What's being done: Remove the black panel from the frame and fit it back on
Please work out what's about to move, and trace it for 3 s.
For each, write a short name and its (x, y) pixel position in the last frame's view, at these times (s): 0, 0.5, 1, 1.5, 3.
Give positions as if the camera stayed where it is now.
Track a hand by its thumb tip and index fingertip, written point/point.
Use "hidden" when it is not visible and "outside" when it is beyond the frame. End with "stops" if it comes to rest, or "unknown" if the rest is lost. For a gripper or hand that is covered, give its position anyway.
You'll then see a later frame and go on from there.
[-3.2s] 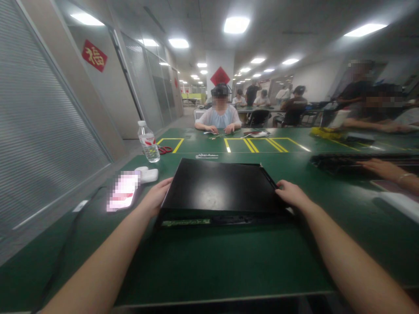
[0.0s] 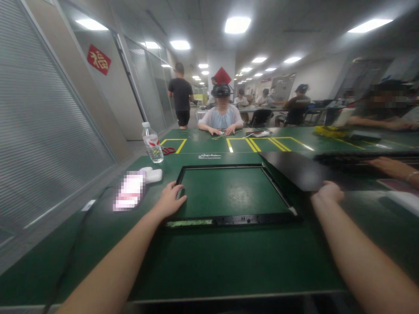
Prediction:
black flat panel: (301, 171) (299, 168) (266, 175) (230, 184) (224, 185)
left hand: (185, 196)/(183, 188) (184, 194)/(182, 186) (170, 174)/(177, 174) (179, 184)/(181, 180) (183, 187)/(185, 179)
right hand: (321, 183)/(334, 184) (317, 176)/(326, 175) unknown

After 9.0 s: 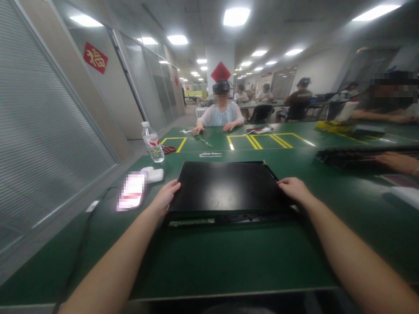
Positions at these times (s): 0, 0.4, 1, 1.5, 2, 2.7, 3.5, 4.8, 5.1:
right hand: (280, 185)/(276, 186) (283, 189)/(276, 185) (284, 188)/(276, 185) (284, 188)/(276, 185) (283, 188)/(276, 184) (282, 188)/(276, 184) (283, 188)/(275, 184) (288, 208)/(275, 183) (295, 213)/(275, 186)

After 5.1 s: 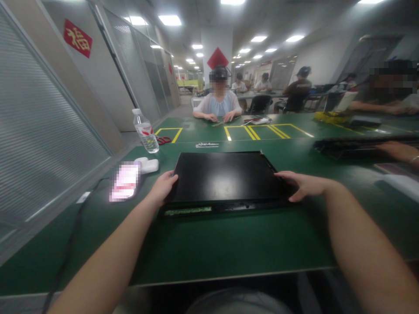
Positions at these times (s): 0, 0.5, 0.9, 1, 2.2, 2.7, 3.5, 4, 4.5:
right hand: (291, 201)/(272, 175) (295, 202)/(272, 177) (295, 202)/(273, 177) (295, 202)/(273, 176) (291, 201)/(272, 177) (287, 198)/(273, 179) (284, 194)/(273, 179) (282, 191)/(273, 180) (280, 188)/(275, 180)

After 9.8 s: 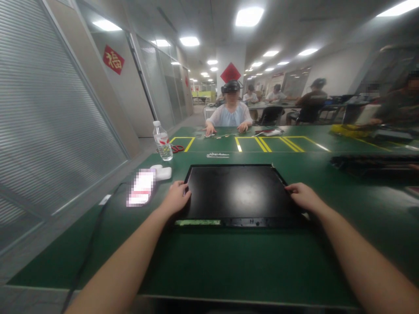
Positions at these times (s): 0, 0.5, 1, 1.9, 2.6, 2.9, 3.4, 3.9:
left hand: (189, 192)/(189, 187) (177, 183)/(166, 175) (186, 190)/(185, 190) (188, 182)/(183, 177) (188, 184)/(186, 175) (189, 181)/(189, 177) (184, 189)/(191, 180) (187, 179)/(188, 175)

